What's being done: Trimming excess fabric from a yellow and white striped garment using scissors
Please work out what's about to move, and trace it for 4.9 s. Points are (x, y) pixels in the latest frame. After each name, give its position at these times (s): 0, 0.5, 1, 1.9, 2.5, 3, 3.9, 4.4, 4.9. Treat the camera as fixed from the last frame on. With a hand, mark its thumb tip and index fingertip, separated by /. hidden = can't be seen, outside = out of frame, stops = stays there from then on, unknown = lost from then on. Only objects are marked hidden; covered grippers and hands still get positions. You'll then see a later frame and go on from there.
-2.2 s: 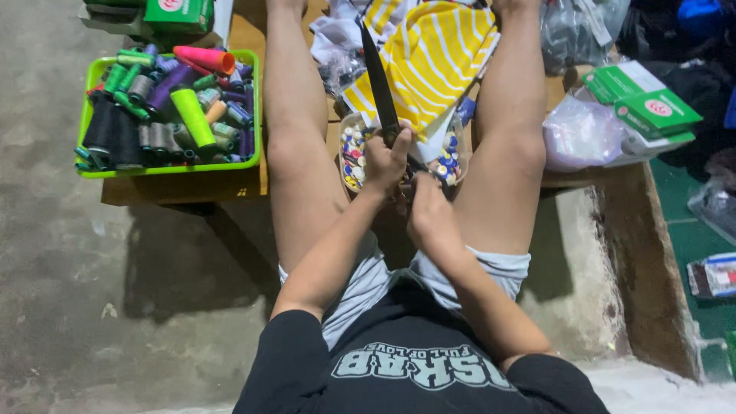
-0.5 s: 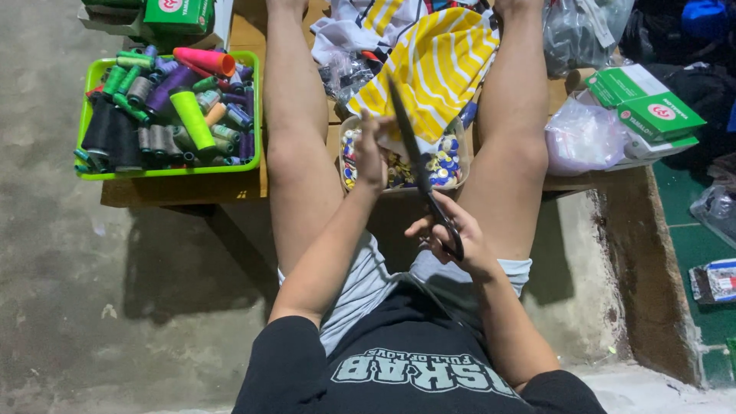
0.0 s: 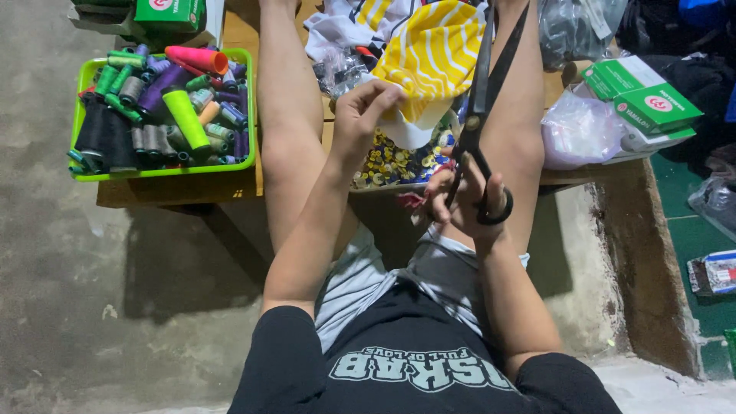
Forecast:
large black scissors: (473, 122) (421, 122) (454, 124) (481, 100) (553, 66) (540, 105) (515, 174) (601, 111) (616, 144)
yellow and white striped fabric: (431, 60) (438, 60) (430, 65) (413, 132) (452, 100) (462, 99) (482, 98) (479, 137) (452, 198)
left hand: (396, 87)/(404, 94) (447, 101)/(414, 132) (406, 99)/(411, 88) (394, 215)/(400, 186) (371, 115)/(396, 101) unknown
right hand: (504, 177)/(443, 148) (414, 183)/(418, 152) (456, 159)/(427, 159) (434, 126)/(451, 123) (531, 87)/(549, 75) unknown

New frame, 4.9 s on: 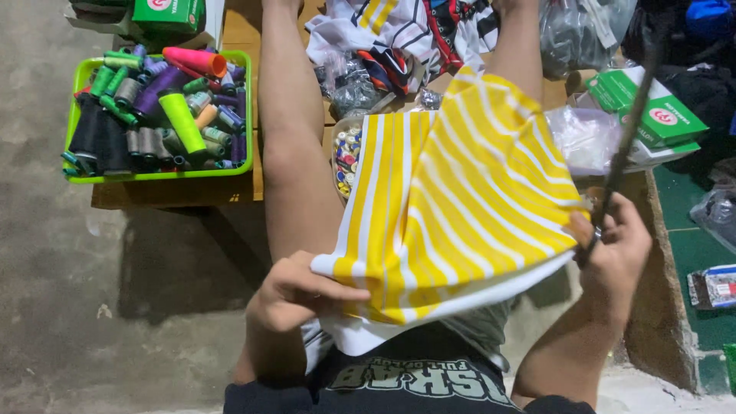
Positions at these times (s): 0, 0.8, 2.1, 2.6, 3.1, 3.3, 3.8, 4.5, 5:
large black scissors: (622, 155) hidden (410, 228) (418, 236) (412, 234) stops
yellow and white striped fabric: (454, 207) (389, 36) (445, 74) (444, 75) (446, 77) (449, 77) (446, 79) (448, 70) (446, 77)
right hand: (571, 217)/(593, 192) (620, 19)/(640, 34) (423, 286)/(410, 252) (440, 288)/(421, 255) (430, 280)/(412, 252) stops

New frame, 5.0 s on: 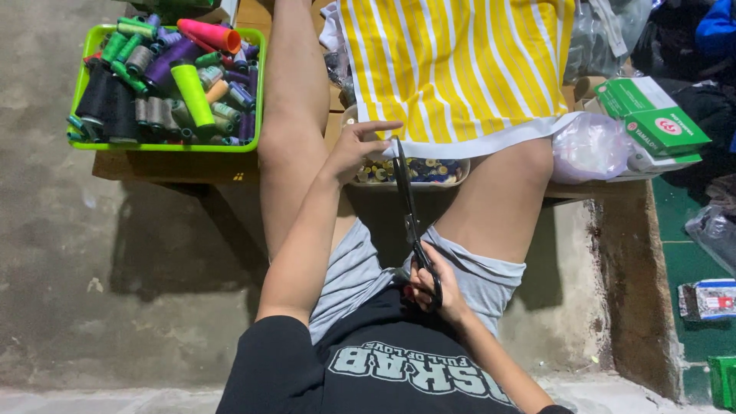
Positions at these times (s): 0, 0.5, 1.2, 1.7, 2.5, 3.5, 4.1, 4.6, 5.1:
large black scissors: (411, 221) (411, 217) (412, 210) (408, 214) (410, 211) (413, 208) stops
left hand: (391, 144)/(399, 118) (391, 139)/(388, 102) (398, 149)/(393, 100) (398, 143)/(399, 116) (399, 149)/(399, 114) (404, 160)/(402, 116) (403, 155)/(400, 111) stops
right hand: (421, 271)/(410, 242) (420, 268)/(411, 237) (417, 262)/(412, 228) (414, 264)/(410, 231) (416, 263)/(410, 230) (417, 260)/(412, 229) (418, 262)/(414, 229) (417, 261)/(413, 227) (416, 255)/(414, 225)

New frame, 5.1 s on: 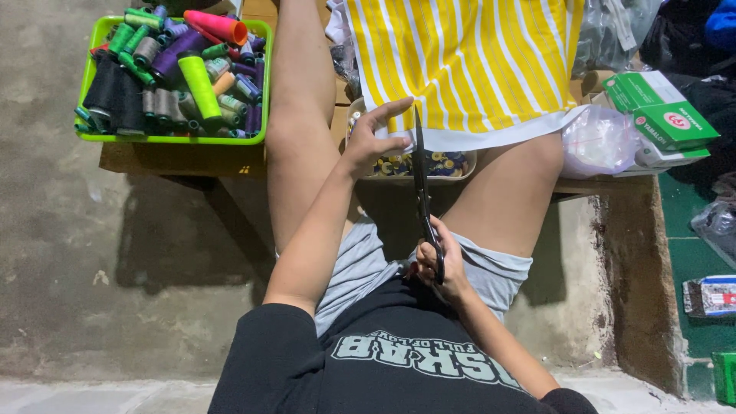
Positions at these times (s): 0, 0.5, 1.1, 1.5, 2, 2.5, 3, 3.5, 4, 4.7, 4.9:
large black scissors: (422, 195) (422, 196) (420, 197) (420, 195) (421, 195) (420, 197) (420, 197) (418, 199) (414, 197) (543, 137) (531, 74)
left hand: (414, 147)/(411, 98) (410, 147)/(408, 97) (413, 145)/(408, 94) (414, 149)/(409, 97) (411, 148)/(407, 95) (411, 150)/(407, 96) (409, 146)/(406, 95) (406, 140)/(404, 97) (404, 129)/(404, 94) (403, 128)/(421, 105) (413, 123)/(428, 113)
right hand: (423, 246)/(420, 217) (423, 247)/(420, 218) (422, 250)/(418, 220) (421, 248)/(417, 218) (421, 246)/(417, 217) (417, 247)/(417, 220) (416, 246)/(417, 221) (418, 247)/(416, 221) (423, 250)/(415, 217) (475, 250)/(506, 160) (474, 160)/(494, 94)

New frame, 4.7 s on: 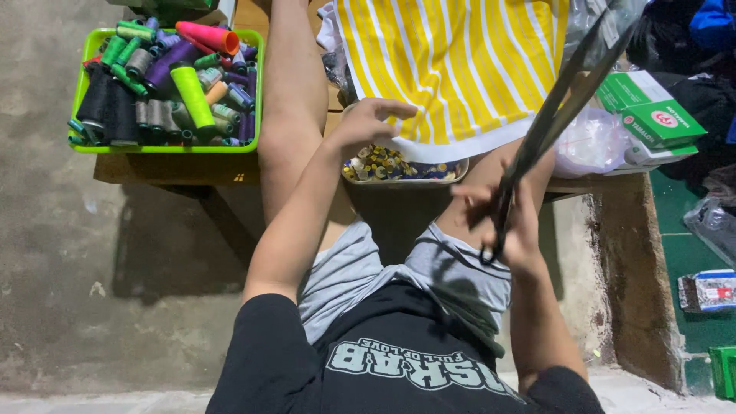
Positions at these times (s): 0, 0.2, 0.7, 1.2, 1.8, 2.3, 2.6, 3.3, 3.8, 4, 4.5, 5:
large black scissors: (535, 138) (520, 76) (437, 120) (406, 157) (412, 163) (412, 157) (407, 151) stops
yellow and white striped fabric: (454, 71) (447, 59) (457, 53) (448, 48) (442, 53) (442, 56) stops
left hand: (397, 131)/(414, 108) (406, 126)/(421, 116) (384, 98)/(385, 68) (370, 74)/(363, 39) (374, 80)/(365, 41) (390, 102)/(383, 56) (393, 110)/(388, 61) (394, 120)/(388, 65) (396, 120)/(387, 64) (396, 121)/(386, 64) (394, 120)/(387, 63) (387, 101)/(381, 63)
right hand: (471, 251)/(500, 161) (467, 162)/(485, 96) (438, 183)/(422, 142) (431, 211)/(401, 183) (454, 199)/(402, 179) (439, 201)/(404, 173) (422, 204)/(399, 173) (406, 205)/(403, 170) stops

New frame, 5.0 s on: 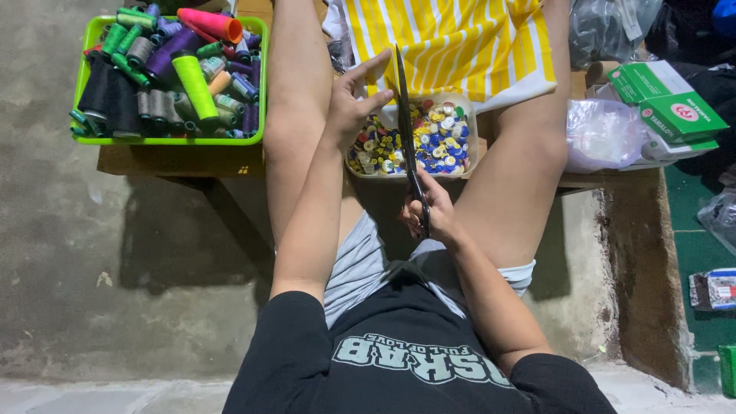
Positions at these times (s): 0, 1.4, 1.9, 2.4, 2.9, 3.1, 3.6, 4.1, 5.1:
left hand: (393, 92)/(388, 52) (392, 90)/(385, 47) (392, 99)/(385, 45) (396, 99)/(387, 47) (399, 109)/(391, 49) (400, 106)/(392, 50) (395, 82)/(402, 93) (393, 89)/(391, 62) (406, 108)/(392, 53)
right hand: (412, 203)/(407, 164) (419, 205)/(407, 167) (423, 202)/(406, 165) (423, 200)/(405, 165) (426, 196)/(413, 162) (421, 198)/(412, 161) stops

